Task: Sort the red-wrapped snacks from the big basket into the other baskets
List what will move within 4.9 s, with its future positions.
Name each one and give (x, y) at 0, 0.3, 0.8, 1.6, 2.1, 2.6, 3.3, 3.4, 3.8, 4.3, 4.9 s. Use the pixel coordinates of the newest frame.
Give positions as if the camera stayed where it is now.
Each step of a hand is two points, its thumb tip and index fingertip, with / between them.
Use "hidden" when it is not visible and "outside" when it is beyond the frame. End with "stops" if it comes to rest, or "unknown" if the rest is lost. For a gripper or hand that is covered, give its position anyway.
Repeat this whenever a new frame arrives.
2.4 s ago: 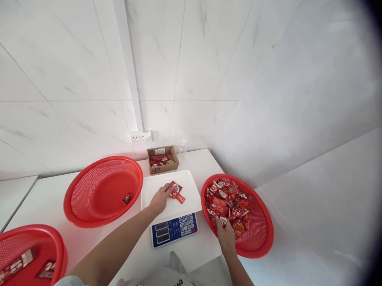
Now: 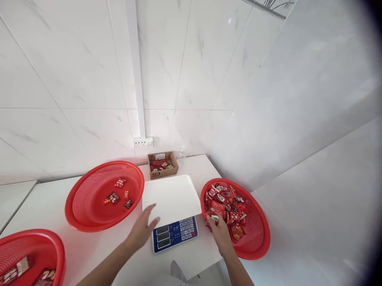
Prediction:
small orange-red snack packet: hidden hidden (157, 242) (144, 254) (147, 228) (165, 198) (165, 196) (167, 195) (173, 193) stops
dark red packet with white heart: (214, 218) (178, 239) (165, 249) (157, 263) (166, 245) (181, 236) (157, 227) (157, 229) (166, 216) (166, 199) (166, 199)
left hand: (157, 216)/(156, 205) (178, 241)/(181, 246) (162, 242)/(166, 252) (156, 254)/(156, 264) (150, 231)/(151, 229) (167, 203)/(165, 196) (164, 219)/(164, 221) (166, 223)/(165, 222) (175, 209)/(171, 212) (182, 210)/(174, 205) (182, 233)/(178, 230)
right hand: (207, 216)/(208, 214) (168, 243)/(169, 229) (157, 255)/(159, 249) (151, 262)/(155, 273) (163, 245)/(163, 256) (180, 232)/(180, 242) (166, 211)/(162, 200) (167, 208)/(163, 197) (198, 215)/(193, 205) (223, 229)/(223, 219) (222, 231)/(218, 222)

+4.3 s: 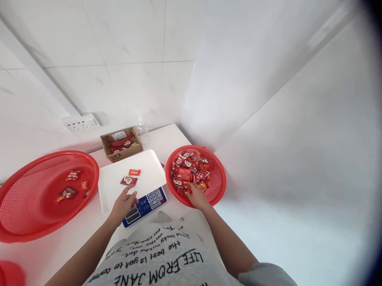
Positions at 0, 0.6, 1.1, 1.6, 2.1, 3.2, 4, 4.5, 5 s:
dark red packet with white heart: hidden hidden hidden hidden hidden hidden (152, 204) (141, 202) (134, 200)
bunch of small orange-red packets: hidden hidden hidden hidden (199, 190) (169, 208) (163, 219) stops
left hand: (140, 190)/(135, 185) (140, 211)/(140, 207) (144, 211)/(144, 208) (143, 213)/(144, 210) (146, 211)/(147, 208) (146, 196)/(145, 184) (147, 198)/(158, 204) (139, 202)/(142, 203) (134, 198)/(135, 201)
right hand: (188, 192)/(189, 182) (188, 192)/(186, 185) (180, 191)/(183, 184) (184, 190)/(185, 184) (196, 180)/(199, 177) (160, 196)/(163, 194) (153, 197)/(155, 199) (150, 198)/(153, 202) (149, 201)/(151, 203)

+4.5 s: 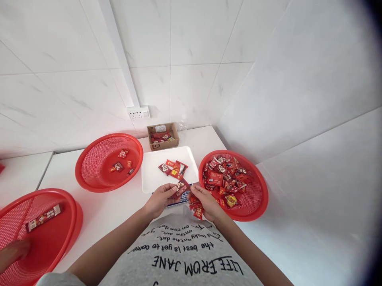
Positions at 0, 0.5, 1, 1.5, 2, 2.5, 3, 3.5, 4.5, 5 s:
dark red packet with white heart: (181, 188) (171, 185) (167, 178) stops
tiny red candy: hidden hidden hidden hidden (182, 186) (189, 190) (177, 173) hidden hidden hidden
bunch of small orange-red packets: (196, 207) (195, 209) (195, 209) (194, 195) (180, 200) (171, 202) (158, 203) (172, 199) (190, 207) (191, 206)
left hand: (179, 187)/(180, 189) (171, 183)/(170, 187) (168, 183)/(170, 181) (182, 182)/(193, 192) (180, 183)/(189, 190) (175, 192)/(174, 196) (162, 192)/(162, 196) (175, 196)/(174, 194) (171, 168)/(172, 166) (169, 173)/(167, 167)
right hand: (190, 187)/(190, 192) (187, 190)/(186, 193) (188, 189)/(188, 192) (196, 177)/(192, 178) (190, 184)/(187, 179) (187, 184)/(186, 183) (175, 175)/(176, 170) (177, 191)/(175, 192) (189, 193)/(187, 198) (189, 193)/(188, 198)

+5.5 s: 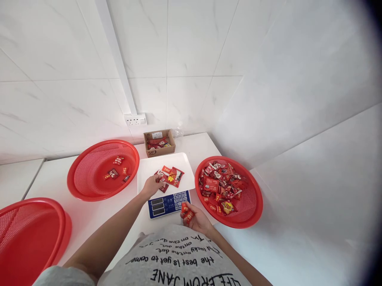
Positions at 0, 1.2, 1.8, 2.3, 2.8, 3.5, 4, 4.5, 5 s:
red plastic basket: (103, 170) (98, 185) (63, 221) (11, 275) (6, 255) stops
red plastic basket: (27, 242) (27, 242) (27, 242) (50, 182) (79, 175) (104, 170) stops
dark red packet with white heart: (164, 187) (164, 187) (164, 187) (164, 187) (164, 187) (162, 186) (152, 183) (123, 175) (123, 175)
bunch of small orange-red packets: (187, 213) (207, 209) (208, 209) (207, 208) (207, 209) (207, 199) stops
left hand: (166, 182)/(164, 179) (87, 202)/(77, 192) unknown
right hand: (185, 201)/(184, 205) (206, 199)/(208, 200) (205, 199)/(206, 201) (204, 199)/(205, 201) (204, 199)/(206, 200) (204, 193)/(205, 193) stops

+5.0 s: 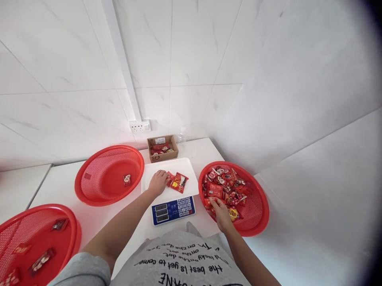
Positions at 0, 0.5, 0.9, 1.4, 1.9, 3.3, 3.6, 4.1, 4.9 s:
small orange-red snack packet: (171, 176) (171, 176) (171, 176) (172, 178) (167, 180) (100, 188) stops
dark red packet with white heart: (163, 180) (163, 180) (163, 183) (164, 182) (164, 181) (117, 192) stops
large red packet with yellow lettering: (178, 183) (178, 183) (178, 183) (178, 183) (178, 183) (182, 205) (181, 203) (178, 217) (161, 228)
bunch of small orange-red packets: (209, 204) (209, 204) (209, 203) (209, 203) (210, 203) (193, 216) (190, 216) (183, 241) (171, 256)
left hand: (168, 179)/(170, 176) (143, 171)/(148, 168) (159, 184)/(162, 178) (168, 181)/(173, 176) (164, 181)/(166, 180) (183, 200)/(182, 195) (177, 201)/(181, 204) (172, 218)/(172, 228) (150, 242)/(154, 250)
right hand: (209, 198)/(210, 199) (210, 198)/(210, 199) (209, 198)/(211, 199) (209, 197)/(211, 200) (210, 197)/(211, 199) (186, 204)/(188, 212) (185, 202)/(187, 214) (183, 224)/(182, 241) (166, 234)/(163, 249)

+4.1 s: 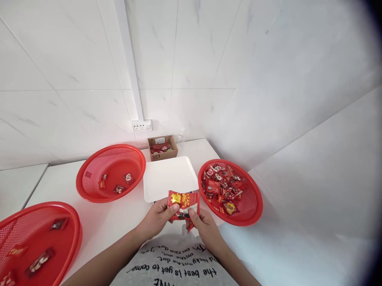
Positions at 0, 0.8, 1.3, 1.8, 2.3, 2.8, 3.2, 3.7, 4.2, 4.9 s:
large red packet with yellow lettering: (183, 204) (170, 212) (178, 214) (185, 215) (184, 226) (174, 202) (121, 178) stops
bunch of small orange-red packets: (190, 224) (181, 234) (188, 239) (196, 246) (194, 257) (185, 229) (182, 219) (184, 212) (183, 212) (181, 216)
left hand: (180, 203)/(179, 214) (164, 218)/(165, 230) (178, 219)/(185, 227) (191, 229)/(201, 230) (190, 246)/(203, 241) (179, 211)/(180, 217) (141, 177)/(144, 180) (185, 208)/(185, 207) (187, 211)/(186, 212) (179, 205)/(183, 208)
right hand: (189, 208)/(188, 225) (176, 215)/(172, 231) (185, 209)/(194, 223) (188, 232)/(191, 240) (193, 246)/(186, 249) (184, 208)/(182, 228) (181, 215)/(177, 204) (185, 203)/(183, 209) (185, 208)/(189, 221) (180, 211)/(180, 228)

